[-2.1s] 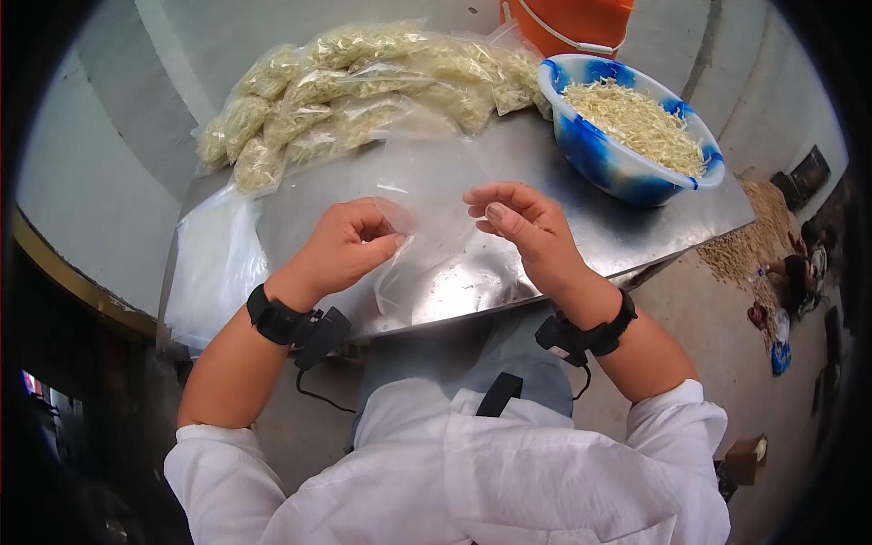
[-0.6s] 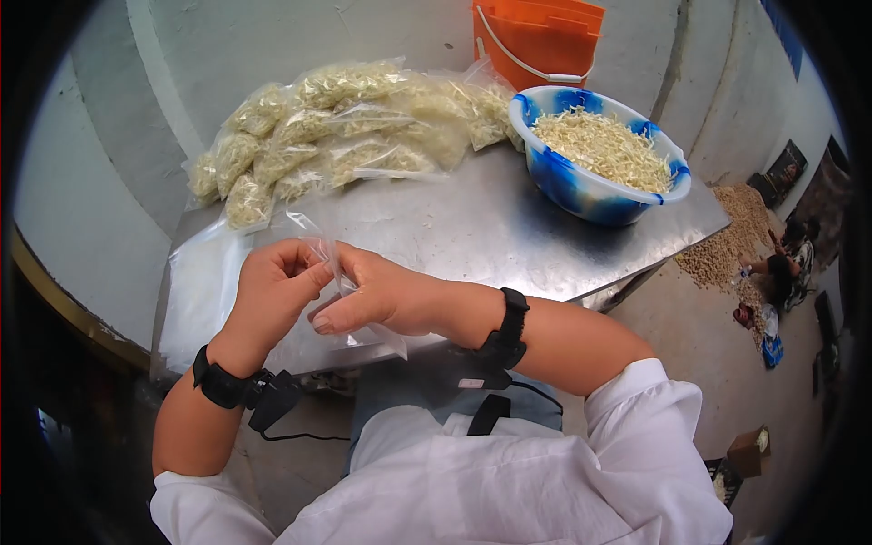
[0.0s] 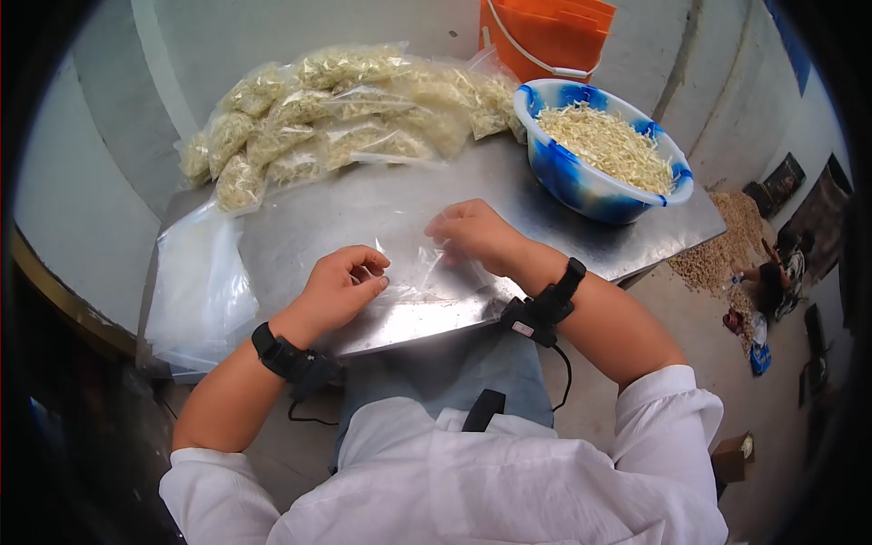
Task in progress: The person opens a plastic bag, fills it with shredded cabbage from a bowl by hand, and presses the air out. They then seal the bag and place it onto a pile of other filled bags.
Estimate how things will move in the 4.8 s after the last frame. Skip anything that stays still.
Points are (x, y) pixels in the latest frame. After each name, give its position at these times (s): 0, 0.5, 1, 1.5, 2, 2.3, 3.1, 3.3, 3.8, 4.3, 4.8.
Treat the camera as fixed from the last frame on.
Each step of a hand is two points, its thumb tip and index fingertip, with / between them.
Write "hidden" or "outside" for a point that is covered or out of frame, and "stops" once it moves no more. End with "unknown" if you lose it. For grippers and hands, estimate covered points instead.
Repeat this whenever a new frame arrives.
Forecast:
clear plastic zip bag: (416, 259) (394, 212) (408, 206) (383, 233) (398, 212) (390, 200) (386, 250) (358, 228) (370, 243) (377, 241) (395, 243)
left hand: (384, 285)/(385, 268) (347, 264)/(325, 206) (364, 272)/(365, 249) (344, 259)/(337, 251) (389, 200)/(392, 202) (362, 232)/(361, 214) (375, 205)/(382, 224) (372, 209)/(383, 225) (379, 224)/(386, 225) (377, 225)/(382, 231) (401, 229)/(397, 243)
right hand: (433, 232)/(423, 229) (452, 208)/(443, 188) (457, 195)/(474, 152) (427, 225)/(423, 162) (425, 191)/(424, 163) (429, 180)/(424, 161) (397, 227)/(384, 199) (362, 272)/(351, 244) (429, 216)/(429, 199) (455, 168)/(449, 165) (593, 113)/(584, 99)

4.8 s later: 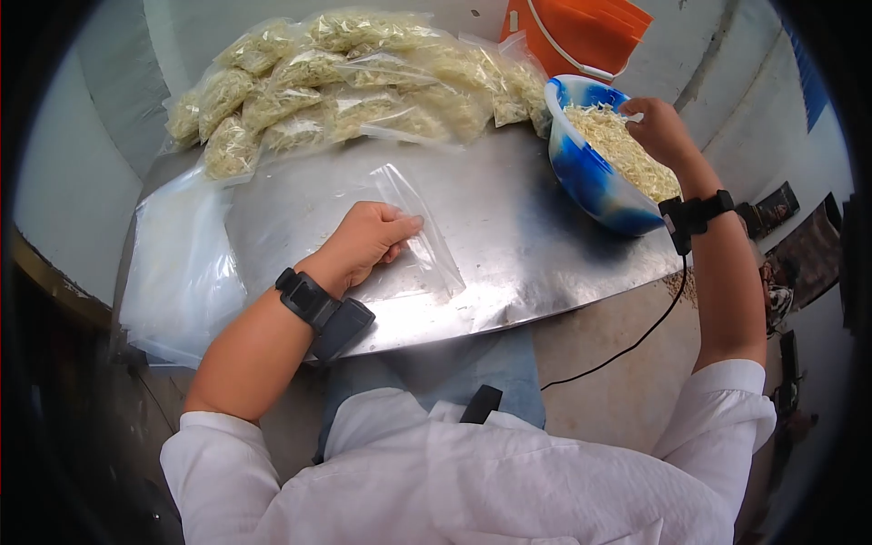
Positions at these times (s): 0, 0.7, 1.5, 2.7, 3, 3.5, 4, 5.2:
clear plastic zip bag: (411, 234) (434, 238) (444, 230) (432, 230) (436, 228) (439, 229) (436, 227) (438, 237)
left hand: (420, 220)/(413, 235) (445, 203)/(441, 217) (434, 213)/(431, 207) (410, 204)/(412, 211) (410, 204)/(410, 212) (413, 205)/(410, 214) (412, 205)/(412, 214) (410, 204)/(417, 210)
right hand: (631, 124)/(624, 107) (435, 232)/(436, 211) (461, 219)/(443, 214) (652, 140)/(644, 117) (669, 192)/(667, 169) (642, 185)/(628, 149) (614, 189)/(593, 162) (651, 209)/(648, 182)

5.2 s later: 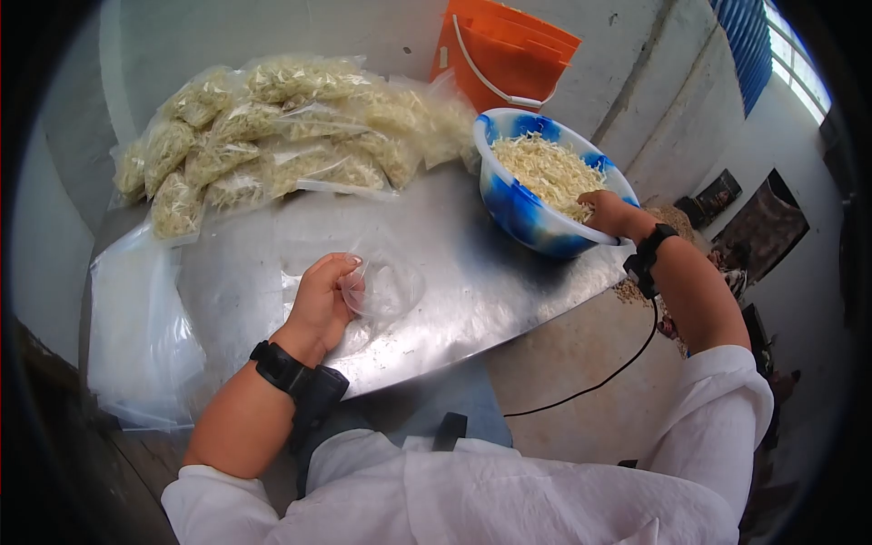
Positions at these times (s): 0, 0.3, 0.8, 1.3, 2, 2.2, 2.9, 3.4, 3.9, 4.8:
clear plastic zip bag: (379, 289) (379, 291) (385, 289) (388, 282) (392, 283) (392, 281) (392, 292) (392, 285) (370, 286) (354, 301)
handful of shredded cabbage: hidden hidden hidden hidden (582, 194) (586, 184) (581, 128) (415, 217) (382, 265) (361, 294)
left hand: (349, 260)/(357, 264) (359, 270)/(360, 265) (363, 262)/(363, 267) (364, 266)/(364, 269) (367, 268)/(370, 271) (368, 266)/(368, 271) (373, 265)/(376, 269) (373, 263)/(375, 263) (358, 260)/(359, 256) (345, 260)/(345, 258)
right hand: (584, 230)/(579, 204) (589, 214)/(589, 187) (585, 191)/(580, 166) (557, 221)/(553, 183) (582, 207)/(578, 178) (590, 194)/(582, 168) (577, 137)/(572, 118) (403, 226)/(402, 197) (383, 279)/(372, 253) (377, 307)/(346, 283)

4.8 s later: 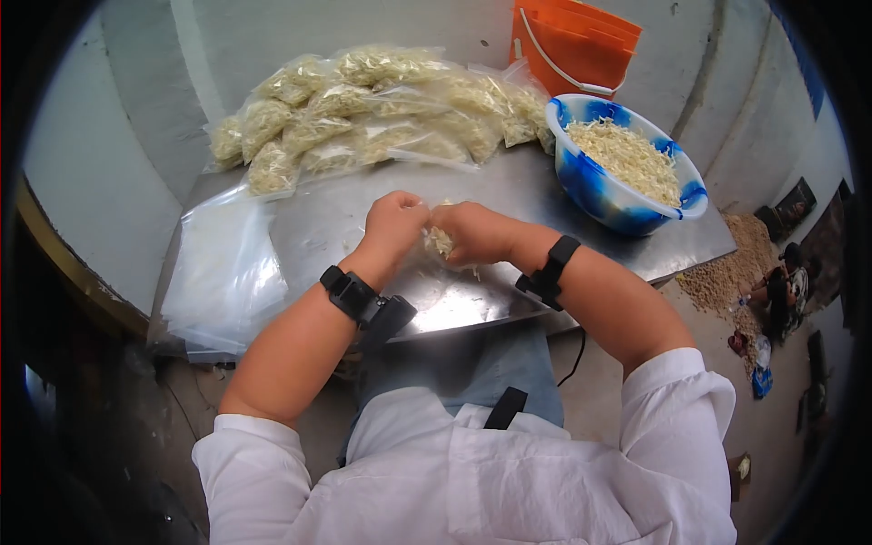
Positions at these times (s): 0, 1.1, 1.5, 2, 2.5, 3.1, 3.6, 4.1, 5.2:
clear plastic zip bag: (431, 248) (445, 238) (446, 231) (437, 231) (449, 230) (473, 230) (451, 204) (455, 224) (458, 223)
handful of shredded cabbage: (437, 241) (459, 252) (454, 234) (447, 231) (456, 229) (480, 239) (456, 198) (465, 227) (465, 223)
left hand: (425, 210)/(426, 210) (449, 264)/(445, 257) (440, 241)/(437, 232) (419, 262)/(420, 247) (419, 236)/(417, 234) (484, 198)/(484, 193) (497, 223)/(492, 216) (461, 213)/(449, 192) (445, 201)/(446, 209)
right hand: (450, 254)/(425, 231) (445, 242)/(440, 228) (455, 254)/(428, 204) (464, 253)/(434, 208) (494, 213)/(477, 197) (490, 197)/(490, 197) (528, 210)/(523, 208) (525, 166)/(524, 162) (609, 120)/(602, 106)

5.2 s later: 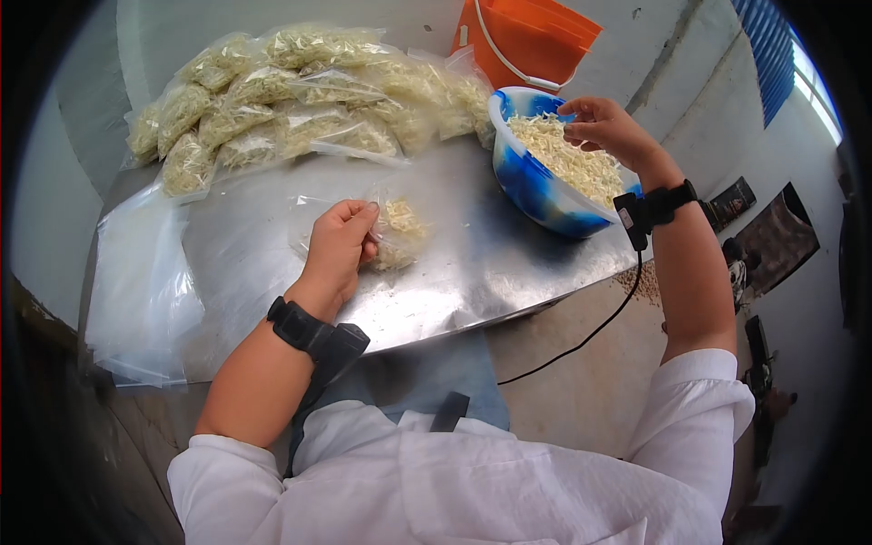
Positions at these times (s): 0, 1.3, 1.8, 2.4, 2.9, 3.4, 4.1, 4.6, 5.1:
handful of shredded cabbage: (396, 232) (405, 220) (402, 220) (402, 224) (401, 229) (404, 229) (397, 234) (390, 253) (380, 256)
handful of shredded cabbage: hidden hidden hidden hidden (600, 185) (603, 157) (468, 162) (397, 208) (388, 227)
left hand: (374, 207)/(375, 216) (379, 213)/(382, 220) (380, 213)/(380, 220) (381, 215)/(381, 221) (381, 210)/(380, 219) (388, 214)/(383, 215) (381, 203)/(382, 214) (369, 197)/(377, 207) (374, 192)/(377, 198)
right hand: (566, 122)/(558, 106) (559, 180)/(537, 157) (541, 144)/(529, 118) (588, 208)/(575, 179) (601, 205)/(596, 176) (609, 164)/(602, 143) (467, 168)/(460, 141) (406, 225)/(396, 198) (387, 238)/(379, 221)

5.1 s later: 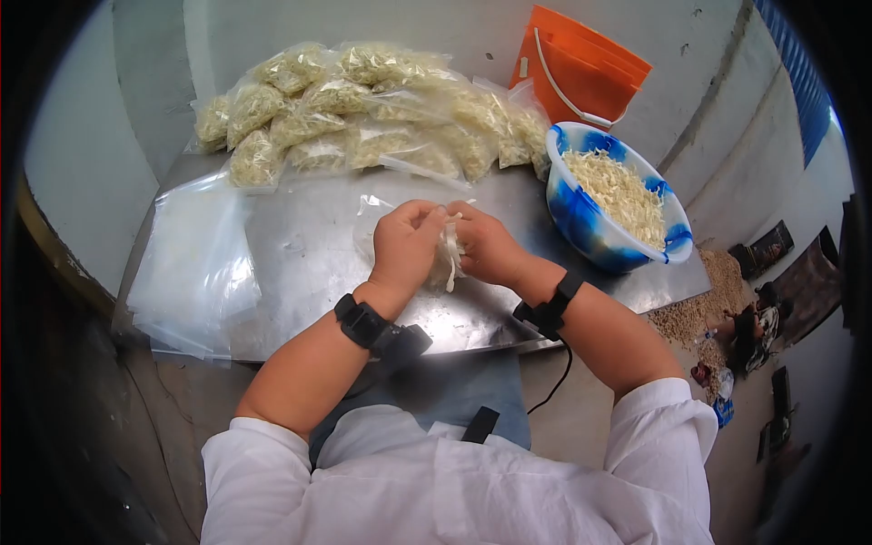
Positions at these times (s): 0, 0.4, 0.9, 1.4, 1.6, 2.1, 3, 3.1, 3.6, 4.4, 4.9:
clear plastic zip bag: (439, 249) (435, 245) (400, 220) (400, 225) (398, 220) (406, 229) (419, 236) stops
handful of shredded cabbage: (441, 267) (433, 268) (399, 252) (396, 255) (391, 257) (397, 259) (405, 267) stops
handful of shredded cabbage: (450, 243) (438, 235) (404, 206) (404, 216) (401, 207) (412, 220) (425, 229) (425, 227) (420, 221) stops
left hand: (442, 209)/(444, 214) (433, 202)/(433, 209) (376, 180)/(380, 179) (386, 184)/(390, 186) (370, 174)/(372, 177) (392, 186)/(392, 187) (404, 195)/(408, 197) (402, 194)/(407, 194) (389, 186)/(390, 191) stops
right hand: (448, 252)/(442, 235) (442, 240)/(440, 232) (417, 224)/(408, 185) (406, 213)/(400, 202) (423, 186)/(421, 175) (456, 336)/(437, 318) (499, 172)/(496, 160) (465, 176)/(460, 162) (521, 223)/(519, 219) (512, 237)/(511, 236) (616, 147)/(616, 144)

